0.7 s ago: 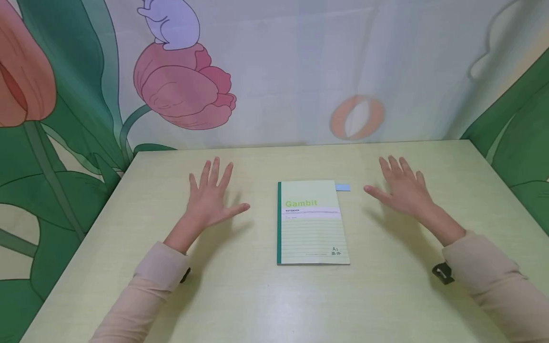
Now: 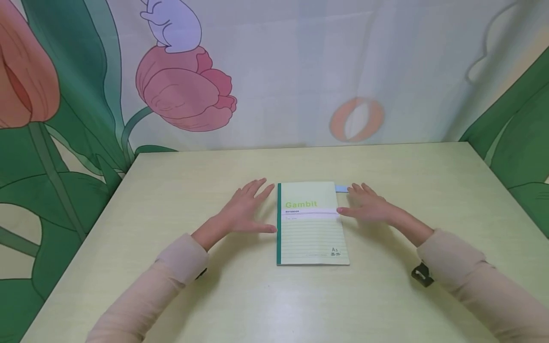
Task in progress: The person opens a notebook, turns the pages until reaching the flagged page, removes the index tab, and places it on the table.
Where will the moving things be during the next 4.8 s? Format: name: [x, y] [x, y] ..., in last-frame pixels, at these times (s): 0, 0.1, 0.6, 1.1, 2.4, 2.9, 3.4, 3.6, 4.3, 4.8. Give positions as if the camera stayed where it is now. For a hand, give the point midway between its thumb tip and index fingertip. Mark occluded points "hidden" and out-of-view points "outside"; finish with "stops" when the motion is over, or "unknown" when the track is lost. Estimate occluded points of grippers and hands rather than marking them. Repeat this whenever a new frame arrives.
green-covered lined notebook: [311, 223] [311, 223] [310, 223] [311, 222] [307, 222] [305, 224] [300, 223] [295, 223] [284, 221] [279, 222]
right hand: [338, 196] [336, 199] [330, 206] [328, 201] [302, 182] [286, 188] [283, 192] [288, 192] [313, 203] [310, 213]

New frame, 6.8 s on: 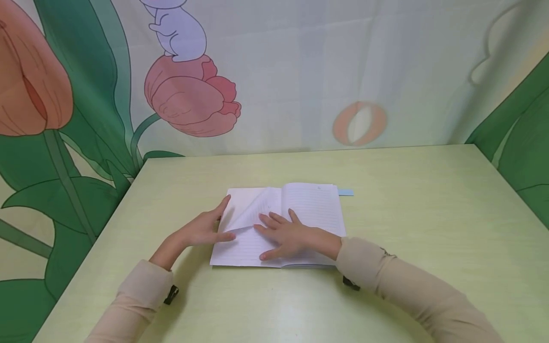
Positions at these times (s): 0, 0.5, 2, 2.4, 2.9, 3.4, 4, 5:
left hand: [236, 211] [234, 210] [234, 215] [234, 215] [234, 215] [234, 215] [236, 212] [237, 197]

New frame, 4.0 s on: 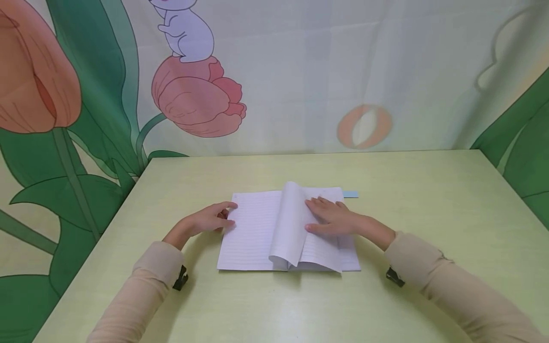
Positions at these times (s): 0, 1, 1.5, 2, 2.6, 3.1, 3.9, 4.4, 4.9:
left hand: [239, 212] [241, 198] [241, 208] [241, 210] [241, 211] [241, 211] [241, 211] [241, 211] [242, 205]
right hand: [304, 209] [276, 225] [279, 225] [304, 211] [324, 200] [325, 200] [318, 210] [308, 219] [292, 225]

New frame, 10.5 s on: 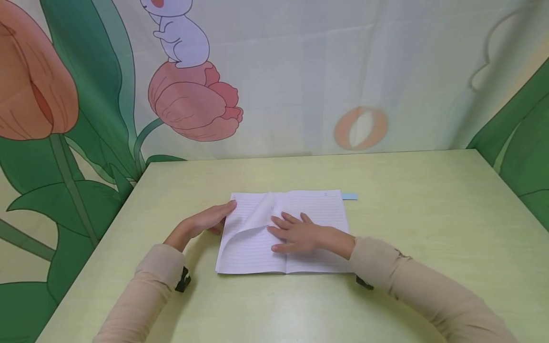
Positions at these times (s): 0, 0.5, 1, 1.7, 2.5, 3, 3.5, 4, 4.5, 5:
left hand: [240, 204] [239, 206] [237, 206] [239, 215] stops
right hand: [271, 232] [271, 239] [273, 239] [307, 218] unknown

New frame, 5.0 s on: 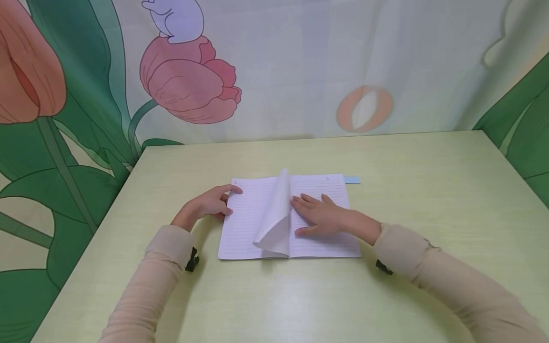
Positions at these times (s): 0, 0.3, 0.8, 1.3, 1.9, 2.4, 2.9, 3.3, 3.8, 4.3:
left hand: [240, 201] [241, 189] [241, 189] [239, 193] stops
right hand: [292, 212] [285, 216] [279, 223] unknown

